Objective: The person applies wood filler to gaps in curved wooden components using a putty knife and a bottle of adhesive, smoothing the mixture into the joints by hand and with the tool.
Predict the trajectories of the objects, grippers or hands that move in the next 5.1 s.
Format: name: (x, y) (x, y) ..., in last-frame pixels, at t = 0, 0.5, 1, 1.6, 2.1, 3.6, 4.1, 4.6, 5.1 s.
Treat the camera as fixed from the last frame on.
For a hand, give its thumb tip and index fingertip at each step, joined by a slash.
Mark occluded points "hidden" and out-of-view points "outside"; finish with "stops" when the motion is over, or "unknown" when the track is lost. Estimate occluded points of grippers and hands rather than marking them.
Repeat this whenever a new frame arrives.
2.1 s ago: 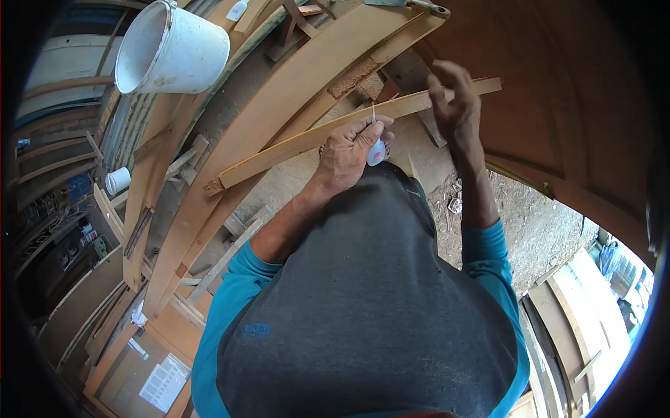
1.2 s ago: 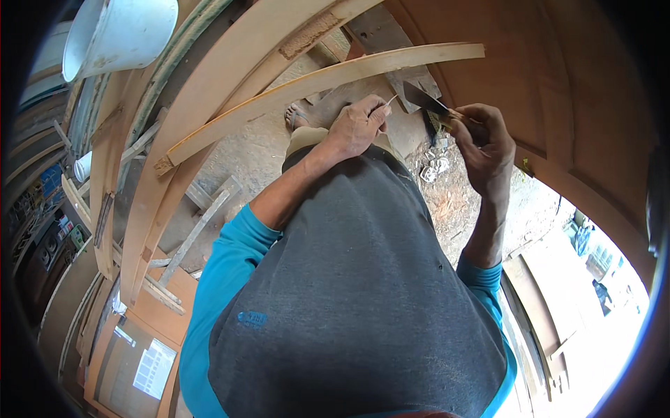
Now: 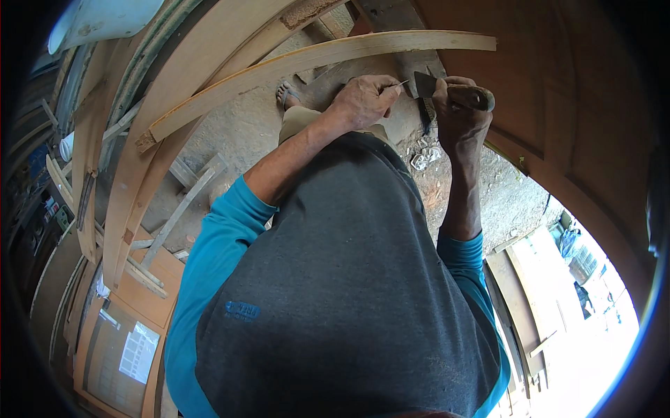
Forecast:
small white glue bottle with thin nozzle: (394, 88) (391, 89) (392, 90) (384, 85) (372, 95) (402, 93) (410, 82) (404, 75) (388, 50)
putty knife with wooden handle: (446, 92) (437, 92) (433, 86) (429, 93) outside outside stops
long thin wooden strip: (312, 56) (312, 56) (312, 56) (312, 56) (312, 56) (321, 53) (306, 62) (350, 60) (327, 56)
left hand: (401, 90)/(398, 95) (400, 89)/(398, 96) (400, 91)/(392, 104) (384, 86)/(380, 99) (375, 98)/(374, 107) (301, 83)/(297, 39) (276, 85)/(274, 62) (303, 103)/(299, 84) (281, 101)/(278, 60)
right hand: (436, 84)/(439, 87) (424, 88)/(431, 94) (421, 85)/(433, 91) (418, 95)/(429, 99) outside (384, 99)/(387, 82) (394, 77)/(395, 71) (394, 61)/(382, 61) (369, 33)/(364, 39)

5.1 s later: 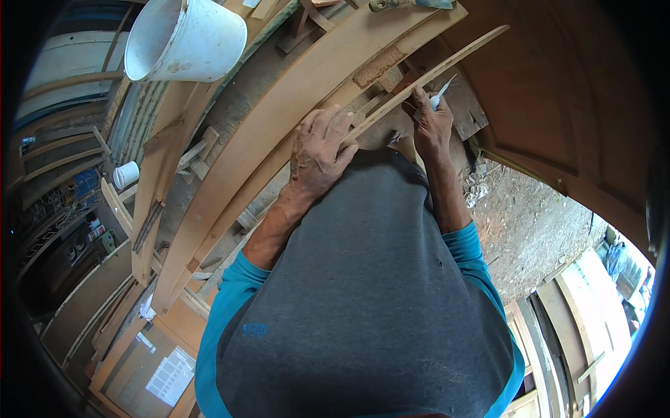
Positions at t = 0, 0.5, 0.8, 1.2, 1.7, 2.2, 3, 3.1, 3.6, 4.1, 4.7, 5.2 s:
small white glue bottle with thin nozzle: (435, 100) (426, 80) (426, 81) (424, 80) (425, 79) (424, 79) (423, 79) (423, 78) (424, 77) (465, 96) stops
long thin wooden strip: (385, 109) (378, 88) (377, 88) (375, 88) (376, 87) (376, 87) (376, 85) (376, 85) (383, 81) (387, 71) stops
left hand: (353, 150)/(350, 114) (345, 132)/(333, 77) (344, 130)/(337, 80) (343, 128)/(336, 77) (343, 128)/(335, 78) (344, 126)/(336, 77) (345, 120)/(327, 59) (351, 118)/(332, 53) (358, 109)/(340, 47) (347, 108)/(334, 46) stops
right hand: (419, 87)/(414, 92) (410, 68)/(406, 79) (409, 70)/(406, 83) (407, 67)/(405, 80) (408, 67)/(405, 80) (407, 67)/(406, 80) (405, 65)/(404, 80) (405, 66)/(404, 80) (408, 66)/(407, 78) (446, 90)/(453, 86) (437, 99)/(461, 74) (481, 53)/(475, 56)

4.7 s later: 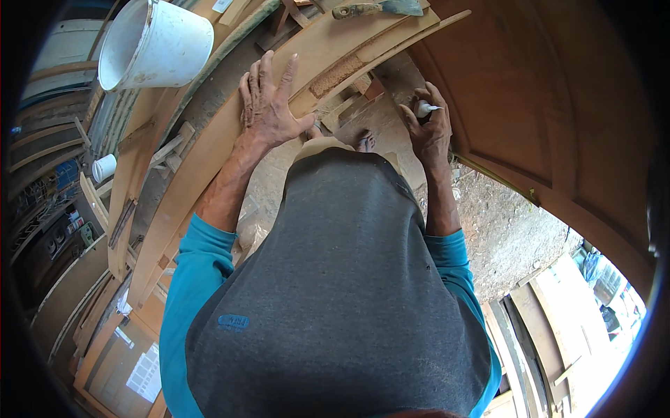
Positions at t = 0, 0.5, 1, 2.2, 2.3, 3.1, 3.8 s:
putty knife with wooden handle: (379, 7) (379, 7) (379, 7) (358, 10) (366, 18) (371, 87) (364, 98)
long thin wooden strip: (352, 78) (352, 79) (348, 83) (343, 87) (343, 85) (338, 92) (335, 94)
right hand: (400, 108)/(428, 83) (452, 63)/(448, 65) (420, 32)/(417, 36) (360, 13)/(369, 11) (355, 1)/(374, 8) (390, 132)/(378, 91) (383, 134)/(368, 100)

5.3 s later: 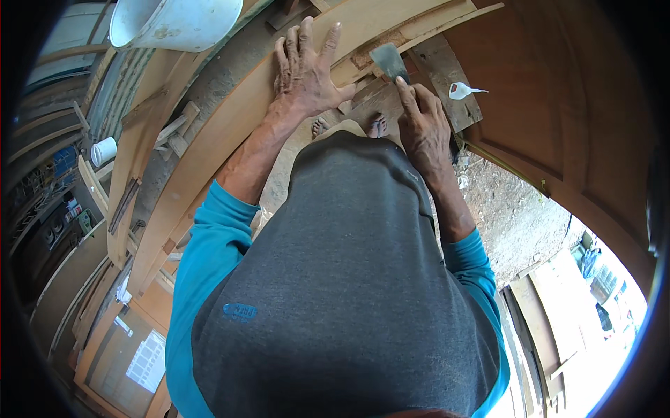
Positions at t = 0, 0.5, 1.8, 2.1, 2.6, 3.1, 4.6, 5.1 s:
putty knife with wooden handle: (399, 76) (372, 85) (379, 82) (367, 91) (371, 88) (379, 85) (412, 70) (421, 55)
long thin wooden strip: (368, 71) hidden (386, 63) (378, 68) (380, 67) (387, 63) (381, 66) (381, 66)
right hand: (405, 115)/(398, 78) (390, 119)/(371, 86) (390, 121)/(376, 85) (381, 128)/(364, 98) (381, 125)/(367, 94) (385, 123)/(374, 92) (412, 108)/(402, 76) (416, 92)/(422, 61)

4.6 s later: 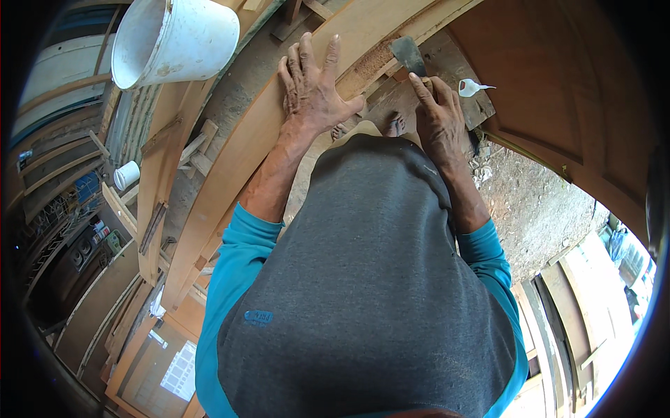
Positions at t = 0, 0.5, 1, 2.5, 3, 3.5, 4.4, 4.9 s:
putty knife with wooden handle: (417, 69) (423, 52) (408, 66) (420, 66) (384, 82) (403, 76) (406, 75) (551, 2)
long thin wooden strip: (384, 69) (385, 69) (380, 73) (380, 75) (391, 62) (375, 84) (375, 81) (382, 75)
right hand: (422, 107)/(407, 77) (423, 91)/(424, 59) (423, 100)/(410, 69) (427, 106)/(415, 72) (404, 118)/(385, 88) (422, 109)/(403, 80) (427, 105)/(410, 76) (557, 46)/(557, 16)

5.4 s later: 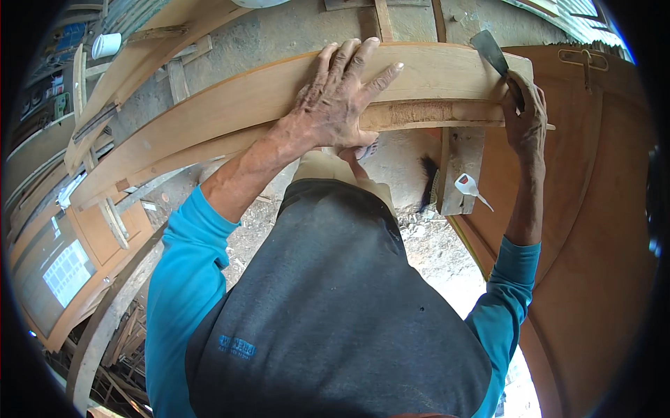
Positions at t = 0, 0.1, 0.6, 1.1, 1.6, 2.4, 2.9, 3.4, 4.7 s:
small white glue bottle with thin nozzle: (467, 185) (467, 185) (467, 185) (467, 184) (474, 178) (470, 178) (473, 170) (445, 172) (438, 168)
long thin wooden strip: (403, 126) (406, 126) (421, 124) (416, 119) (413, 118) (412, 117) stops
left hand: (369, 131)/(405, 67) (369, 131)/(406, 66) (362, 130)/(401, 65) (365, 121)/(407, 63) (367, 120)/(404, 62) (366, 116)/(404, 60) (368, 117)/(406, 61) (372, 118)/(409, 62) (374, 119)/(409, 62)
right hand: (512, 92)/(510, 72) (512, 89)/(510, 69) (493, 184)/(513, 167) (453, 182)/(469, 168) (460, 175)/(469, 168) (478, 184)/(471, 157) (468, 161)/(470, 146) (441, 158)/(448, 153) (430, 151)/(438, 149)

